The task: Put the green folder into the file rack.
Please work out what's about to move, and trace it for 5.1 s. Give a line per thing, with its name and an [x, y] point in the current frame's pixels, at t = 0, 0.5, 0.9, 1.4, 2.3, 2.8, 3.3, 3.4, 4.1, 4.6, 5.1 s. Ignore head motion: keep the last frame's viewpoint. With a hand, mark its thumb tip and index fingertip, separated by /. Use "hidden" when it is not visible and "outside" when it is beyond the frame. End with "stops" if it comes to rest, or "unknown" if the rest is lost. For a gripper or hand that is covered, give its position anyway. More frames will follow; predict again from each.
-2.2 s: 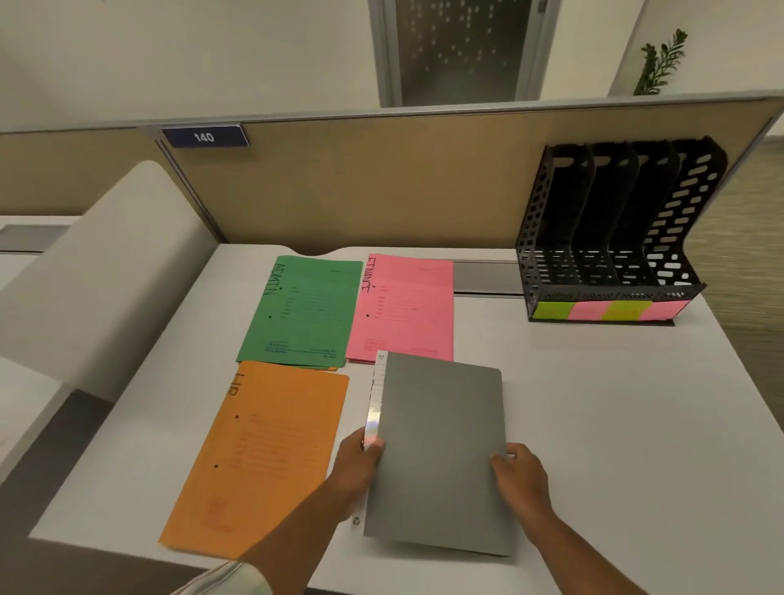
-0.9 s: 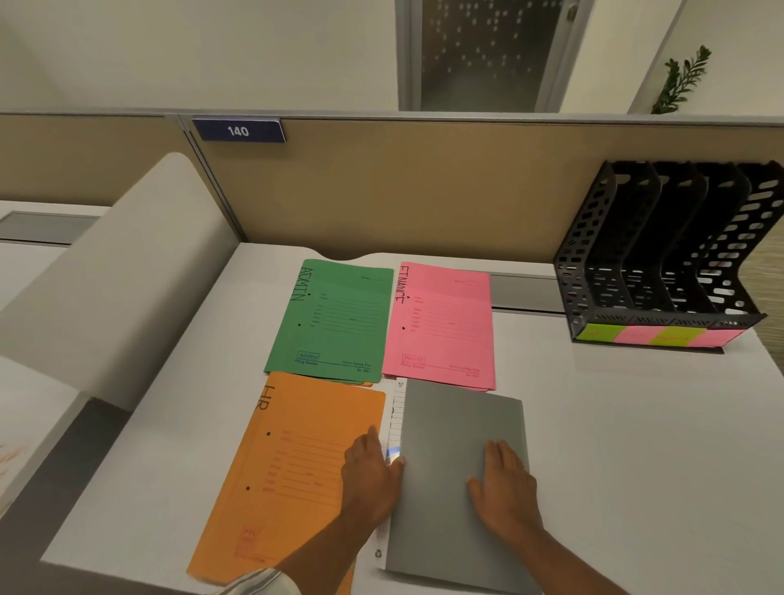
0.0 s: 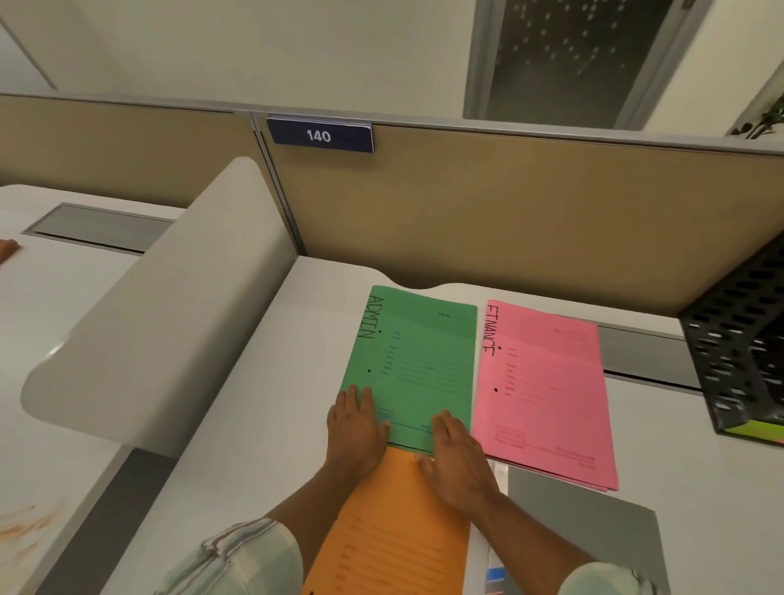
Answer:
green ADMIN folder: [414, 366] [414, 364] [410, 346] [494, 310] outside outside outside outside outside outside outside
left hand: [386, 417]/[362, 385] [365, 380]/[348, 370] [369, 357]/[369, 354] [453, 386]/[460, 384] outside outside outside outside outside outside [763, 504]/[732, 432]
right hand: [420, 452]/[437, 413] [410, 442]/[430, 410] [407, 404]/[412, 393] [463, 379]/[479, 346] outside outside outside outside outside outside outside

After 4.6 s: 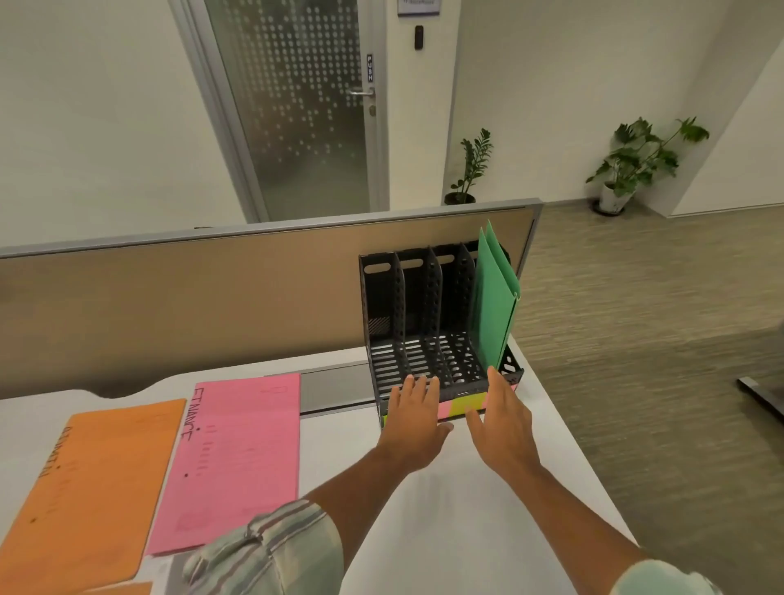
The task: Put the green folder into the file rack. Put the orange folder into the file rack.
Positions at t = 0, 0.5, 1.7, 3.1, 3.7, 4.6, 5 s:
orange ADMIN folder: [96, 493] [96, 493] [96, 493] [106, 439] [264, 394] [519, 254] [507, 256]
left hand: [451, 418]/[435, 374] [329, 493]/[311, 442] [50, 539]/[26, 514] outside [227, 536]/[223, 506] [524, 358]/[513, 322] [532, 322]/[526, 308]
right hand: [469, 409]/[493, 372] [358, 486]/[383, 439] [55, 584]/[95, 518] outside/[11, 464] [153, 440]/[188, 434] [557, 253]/[565, 226] [536, 268]/[546, 238]

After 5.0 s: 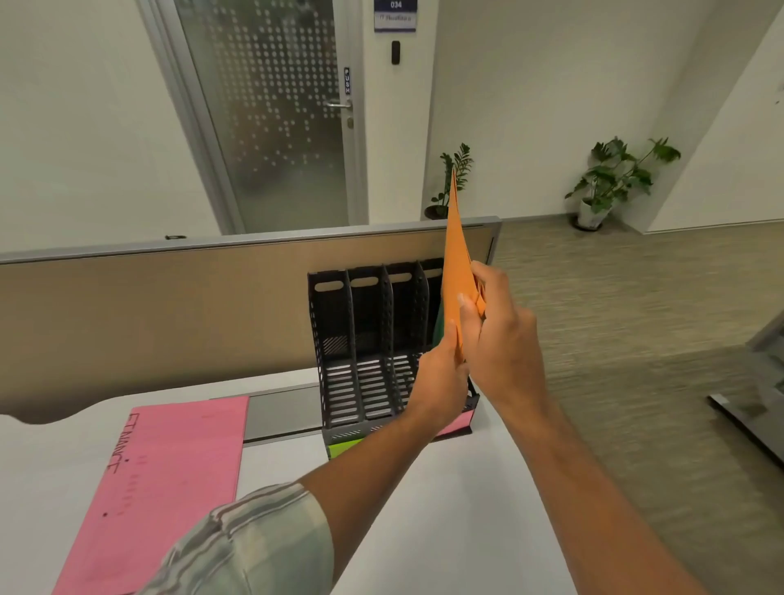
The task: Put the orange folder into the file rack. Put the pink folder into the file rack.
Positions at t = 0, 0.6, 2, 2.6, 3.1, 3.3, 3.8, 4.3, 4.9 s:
orange ADMIN folder: [459, 276] [447, 317] [457, 323] stops
pink FINANCE folder: [162, 485] [162, 485] [162, 485] [162, 485] [161, 485] [157, 481] [168, 467] [184, 462] [280, 393]
left hand: [475, 350]/[472, 334] [466, 392]/[462, 353] [172, 571]/[166, 512] [95, 545]/[86, 511] [81, 518]/[73, 511] [77, 511]/[77, 507] [91, 510]/[106, 490] [135, 531]/[133, 505] [281, 533]/[267, 489]
right hand: [465, 296]/[477, 264] [458, 352]/[459, 319] [222, 561]/[259, 504] [133, 570]/[176, 528] [127, 574]/[168, 545] [124, 570]/[157, 550] [120, 545]/[142, 531] [103, 521]/[143, 488] [190, 475]/[236, 414]

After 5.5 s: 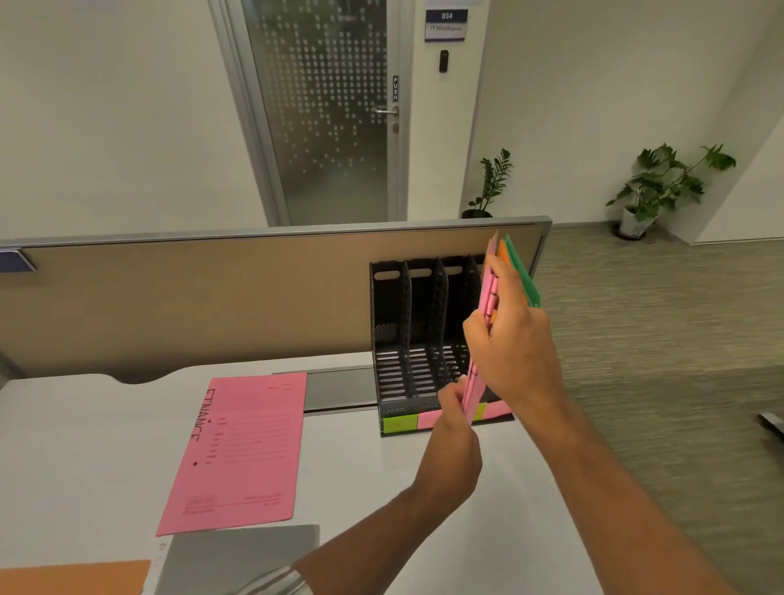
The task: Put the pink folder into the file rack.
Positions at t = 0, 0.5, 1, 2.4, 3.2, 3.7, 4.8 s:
pink FINANCE folder: [483, 325] [485, 270] [476, 295] [489, 304] stops
pink FINANCE folder: [240, 451] [240, 451] [240, 451] [240, 451] [257, 448] [261, 426] [346, 349]
left hand: [468, 429]/[468, 391] [498, 350]/[482, 319] [489, 343]/[500, 351] [294, 486]/[287, 443] [183, 497]/[181, 485] [187, 439]/[197, 441] [345, 444]/[340, 413]
right hand: [482, 308]/[499, 251] [504, 273]/[515, 233] [486, 324]/[500, 290] [331, 483]/[357, 442] [235, 510]/[270, 486] [239, 499]/[266, 496] [311, 354]/[320, 345]

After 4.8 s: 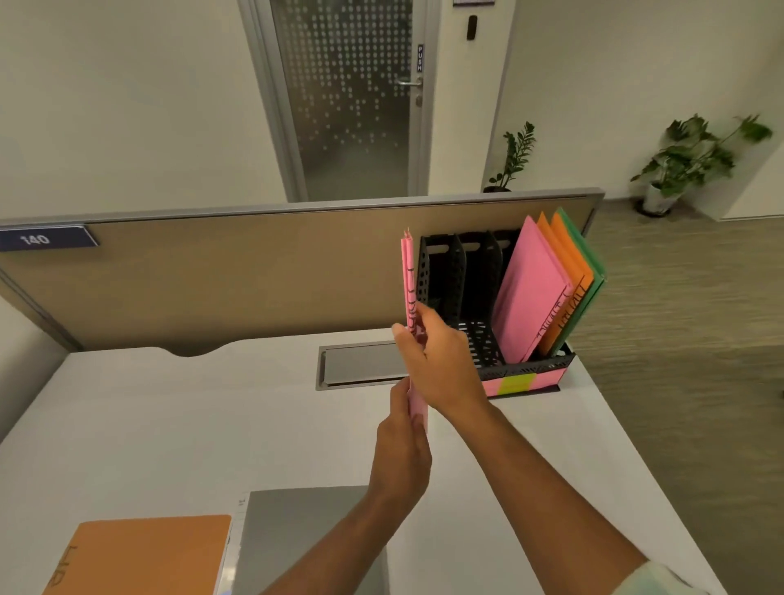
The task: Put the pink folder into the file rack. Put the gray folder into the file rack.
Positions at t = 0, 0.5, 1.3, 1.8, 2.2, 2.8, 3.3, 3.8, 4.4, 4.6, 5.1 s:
gray folder: [300, 537] [300, 537] [300, 537] [300, 537] [300, 537] [300, 537] [300, 537] outside outside outside [447, 461]
pink FINANCE folder: [412, 319] [514, 282] [522, 260] [513, 276] [516, 289] stops
left hand: [428, 406]/[420, 378] [535, 392]/[521, 346] [541, 313]/[533, 306] [533, 361]/[523, 323] [490, 393]/[472, 361] [379, 498]/[364, 453] [261, 583]/[235, 532] [235, 581]/[229, 572] [276, 575]/[284, 570] [317, 557]/[324, 546] [409, 467]/[407, 439]
right hand: [404, 319]/[407, 312] [551, 244]/[578, 190] [549, 269]/[553, 246] [537, 317]/[550, 279] [496, 387]/[521, 344] [413, 502]/[435, 455] outside/[362, 556] outside/[351, 581] outside/[379, 561] [355, 563]/[388, 519] [392, 437]/[436, 382]

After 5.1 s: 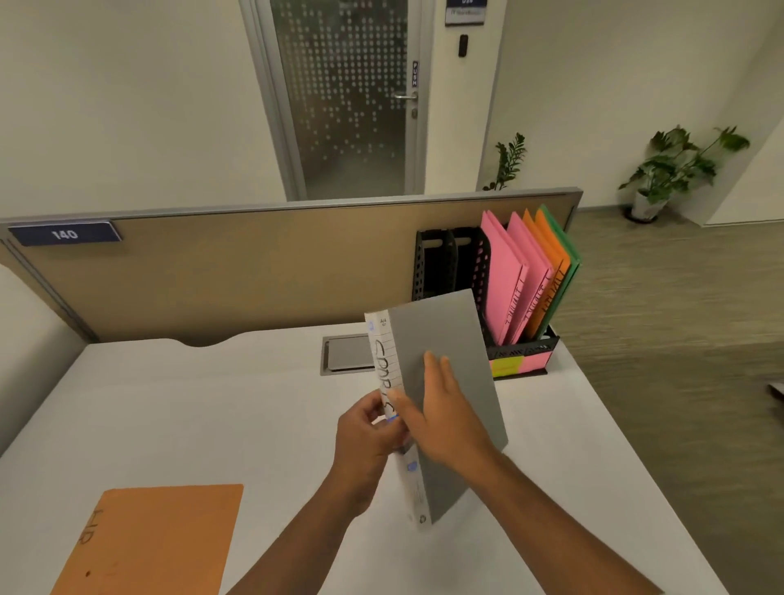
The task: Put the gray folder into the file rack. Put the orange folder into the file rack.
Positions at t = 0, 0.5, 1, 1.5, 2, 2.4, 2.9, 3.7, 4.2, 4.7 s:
gray folder: [439, 399] [467, 278] [506, 241] [494, 243] [492, 248] [478, 263] [474, 282] stops
left hand: [407, 417]/[405, 395] [481, 326]/[455, 301] [521, 292]/[491, 264] [505, 294]/[487, 267] [500, 294]/[487, 273] [486, 312]/[477, 292] [488, 335]/[477, 312] [398, 430]/[380, 399] [284, 509]/[270, 478] [149, 581]/[121, 542]
right hand: [392, 388]/[430, 346] [441, 279]/[489, 223] [497, 238]/[523, 197] [493, 247]/[513, 211] [495, 253]/[513, 222] [483, 271]/[501, 242] [480, 301]/[510, 266] [412, 429]/[434, 394] [307, 530]/[329, 480] outside/[198, 573]

